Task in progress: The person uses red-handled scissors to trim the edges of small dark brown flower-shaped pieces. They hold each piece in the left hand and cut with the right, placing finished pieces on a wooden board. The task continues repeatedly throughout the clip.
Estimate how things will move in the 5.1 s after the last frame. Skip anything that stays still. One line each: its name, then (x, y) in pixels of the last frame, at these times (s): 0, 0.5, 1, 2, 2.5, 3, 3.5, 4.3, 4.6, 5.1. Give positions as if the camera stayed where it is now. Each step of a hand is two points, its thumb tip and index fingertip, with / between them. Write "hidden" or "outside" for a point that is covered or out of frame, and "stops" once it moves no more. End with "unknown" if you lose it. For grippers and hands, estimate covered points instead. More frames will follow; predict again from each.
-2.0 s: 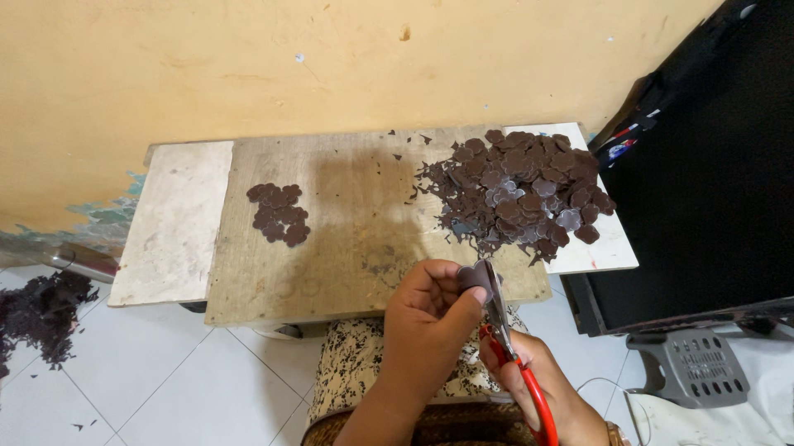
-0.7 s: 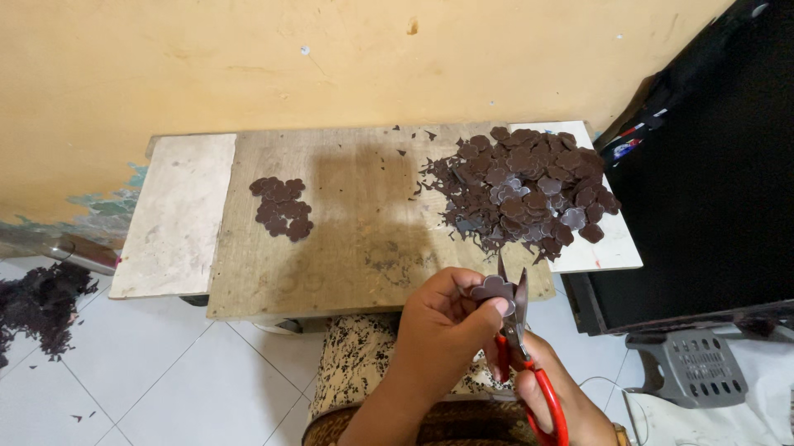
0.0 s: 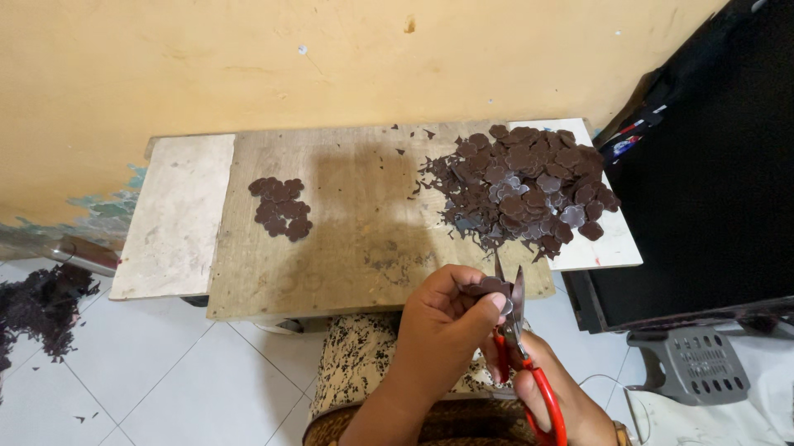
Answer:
red-handled scissors: (515, 341) (515, 337) (519, 334) (511, 330) (507, 337) (506, 336) (506, 333) (507, 334) (514, 324) (511, 315)
dark brown flower-shaped piece: (493, 294) (491, 292) (502, 299) (474, 288) (475, 288) (477, 289) (475, 287) (469, 283) (475, 279) (479, 272)
left hand: (493, 301)/(488, 288) (492, 299)/(482, 290) (500, 308)/(488, 308) (473, 293)/(474, 282) (482, 292)/(480, 293) (483, 292)/(482, 296) (482, 292)/(480, 294) (478, 292)/(476, 284) (483, 294)/(484, 274) (476, 290)/(483, 249)
right hand: (530, 370)/(477, 323) (526, 363)/(482, 340) (528, 358)/(487, 351) (516, 354)/(482, 337) (511, 364)/(478, 326) (515, 359)/(481, 348) (517, 355)/(485, 361) (514, 351)/(502, 372) (523, 343)/(494, 356) (517, 331)/(486, 343)

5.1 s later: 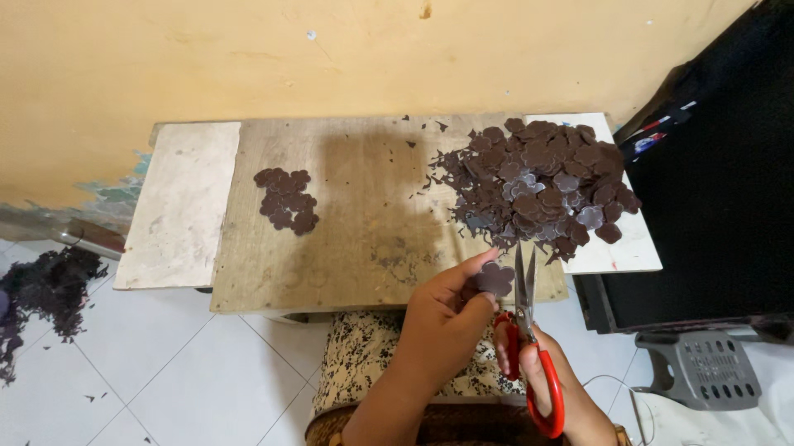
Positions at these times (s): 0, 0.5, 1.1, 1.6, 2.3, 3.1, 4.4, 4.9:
red-handled scissors: (525, 323) (494, 303) (496, 297) (540, 300) (549, 296) (647, 230) (686, 258) (688, 258)
dark brown flower-shaped piece: (494, 279) (402, 235) (298, 215) hidden hidden hidden hidden hidden
dark brown flower-shaped piece: hidden hidden hidden hidden (513, 209) (527, 233) (539, 263) (536, 263)
left hand: (490, 298)/(498, 254) (397, 243)/(397, 241) (363, 235)/(310, 207) (517, 258)/(477, 202) (520, 213)/(511, 196) (507, 232)/(501, 201) (517, 283)/(499, 242) (524, 279)/(507, 243)
right hand: (532, 342)/(496, 350) (486, 321)/(478, 333) (479, 312)/(477, 316) (516, 302)/(505, 315) (519, 290)/(502, 306) (563, 238)/(571, 246) (572, 274)/(595, 278) (572, 278)/(599, 280)

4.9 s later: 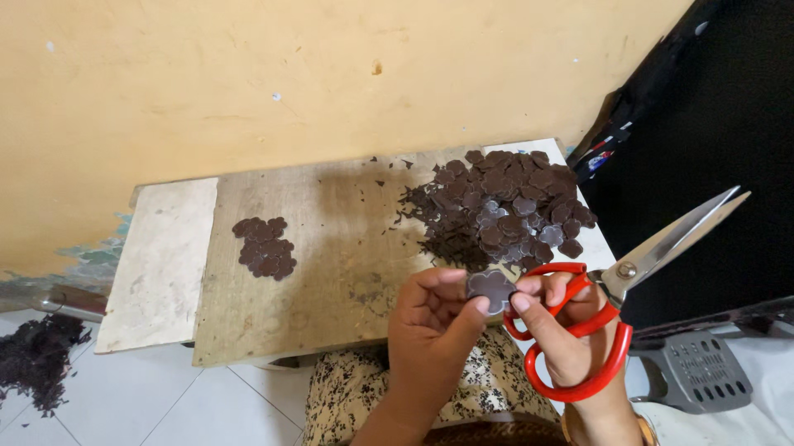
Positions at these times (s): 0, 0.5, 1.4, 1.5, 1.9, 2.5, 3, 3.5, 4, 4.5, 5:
red-handled scissors: (619, 274) (636, 278) (629, 281) (627, 281) (623, 282) (621, 281) (645, 292) (662, 315) (635, 299) (525, 338) (516, 341)
dark brown flower-shaped piece: (490, 290) (501, 298) (501, 304) (497, 304) (497, 304) (502, 293) (504, 300) (523, 321) (504, 309) (485, 284) (488, 284)
left hand: (480, 306)/(461, 274) (477, 312)/(467, 267) (506, 320)/(482, 284) (503, 320)/(479, 284) (482, 316)/(481, 299) (487, 312)/(500, 303) (482, 310)/(494, 302) (505, 325)/(515, 312) (497, 320)/(507, 303) (481, 300)/(478, 280) (489, 299)/(486, 291)
right hand: (525, 301)/(548, 300) (535, 297)/(558, 301) (531, 303)/(554, 305) (531, 304)/(554, 306) (528, 303)/(547, 306) (527, 301)/(546, 303) (544, 309)/(559, 312) (556, 332)/(578, 333) (539, 319)/(557, 320) (491, 385)/(494, 356) (482, 389)/(487, 356)

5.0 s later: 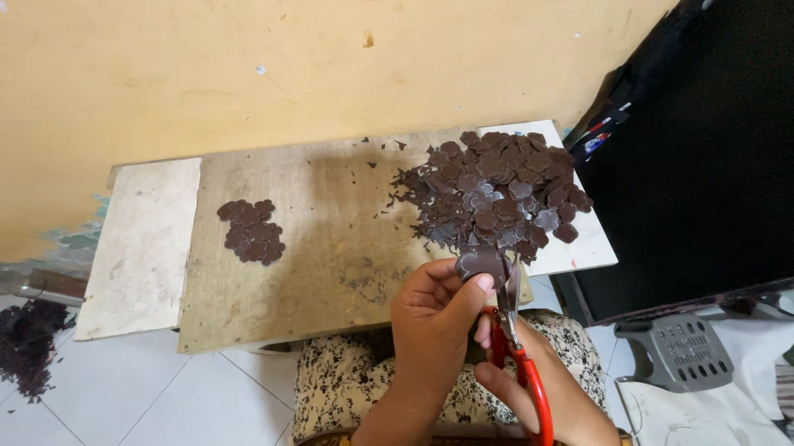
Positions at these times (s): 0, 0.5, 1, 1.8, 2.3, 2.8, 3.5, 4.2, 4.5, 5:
red-handled scissors: (509, 325) (508, 320) (504, 329) (494, 322) (493, 325) stops
dark brown flower-shaped piece: (481, 266) (480, 274) (474, 269) (472, 269) (471, 270) (464, 268) (453, 275) stops
left hand: (482, 282)/(479, 274) (485, 287)/(474, 275) (480, 281)/(467, 275) (478, 279)/(471, 274) (475, 282)/(469, 276) (468, 280)/(458, 275) (458, 287)/(451, 280) (462, 289)/(460, 284) (460, 289)/(459, 282) (459, 291)/(459, 264)
right hand: (474, 372)/(479, 340) (482, 352)/(471, 313) (477, 365)/(463, 321) (502, 347)/(454, 325) (501, 349)/(459, 338) (496, 352)/(473, 354) (500, 355)/(501, 369) (501, 358)/(495, 367) stops

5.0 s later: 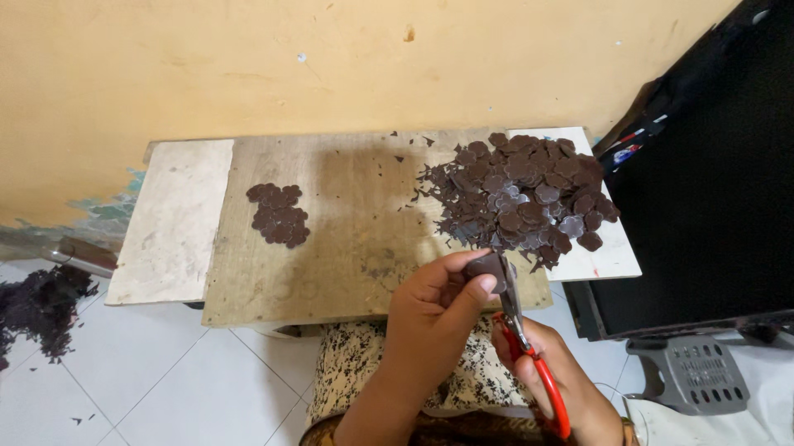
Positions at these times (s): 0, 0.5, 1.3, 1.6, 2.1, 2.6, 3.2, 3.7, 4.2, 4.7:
red-handled scissors: (516, 327) (522, 331) (519, 330) (519, 332) (518, 329) (518, 324) (533, 338) (535, 337) (523, 330) (518, 334)
dark brown flower-shaped piece: (485, 271) (494, 280) (494, 283) (492, 282) (490, 281) (490, 280) (499, 292) (498, 296) (494, 288) (493, 290)
left hand: (487, 285)/(489, 258) (496, 291)/(494, 260) (495, 296)/(492, 263) (495, 295)/(491, 262) (494, 292)/(490, 257) (496, 292)/(490, 251) (494, 303)/(493, 266) (493, 307)/(494, 271) (493, 293)/(494, 260) (495, 302)/(489, 256)
right hand: (525, 354)/(510, 360) (533, 358)/(512, 360) (533, 362)/(511, 364) (534, 355)/(510, 365) (532, 353)/(511, 366) (534, 362)/(503, 340) (549, 380)/(515, 370) (546, 382)/(513, 364) (532, 363)/(500, 350) (530, 371)/(494, 338)

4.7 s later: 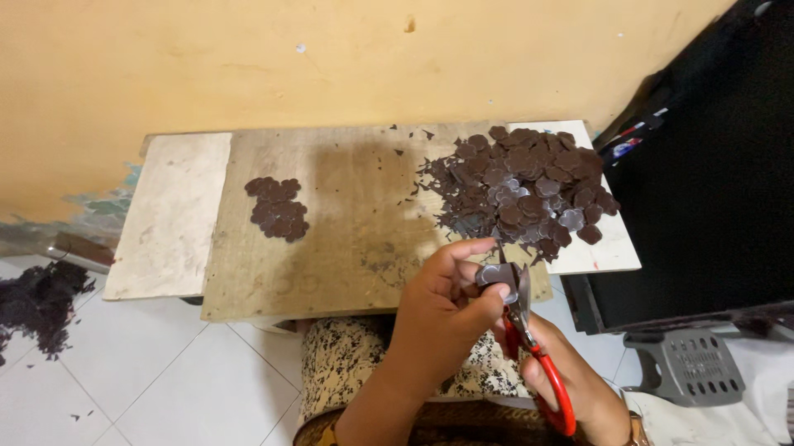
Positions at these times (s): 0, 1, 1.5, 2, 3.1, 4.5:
dark brown flower-shaped piece: (498, 281) (500, 286) (509, 294) (516, 302) (517, 307) (509, 306)
left hand: (500, 293)/(493, 247) (501, 295)/(491, 268) (505, 300)/(494, 278) (508, 304)/(491, 295) stops
right hand: (535, 362)/(497, 330) (537, 360)/(493, 343) (541, 358)/(493, 327) (538, 355)/(488, 321) (530, 352)/(484, 308) (534, 358)/(480, 311)

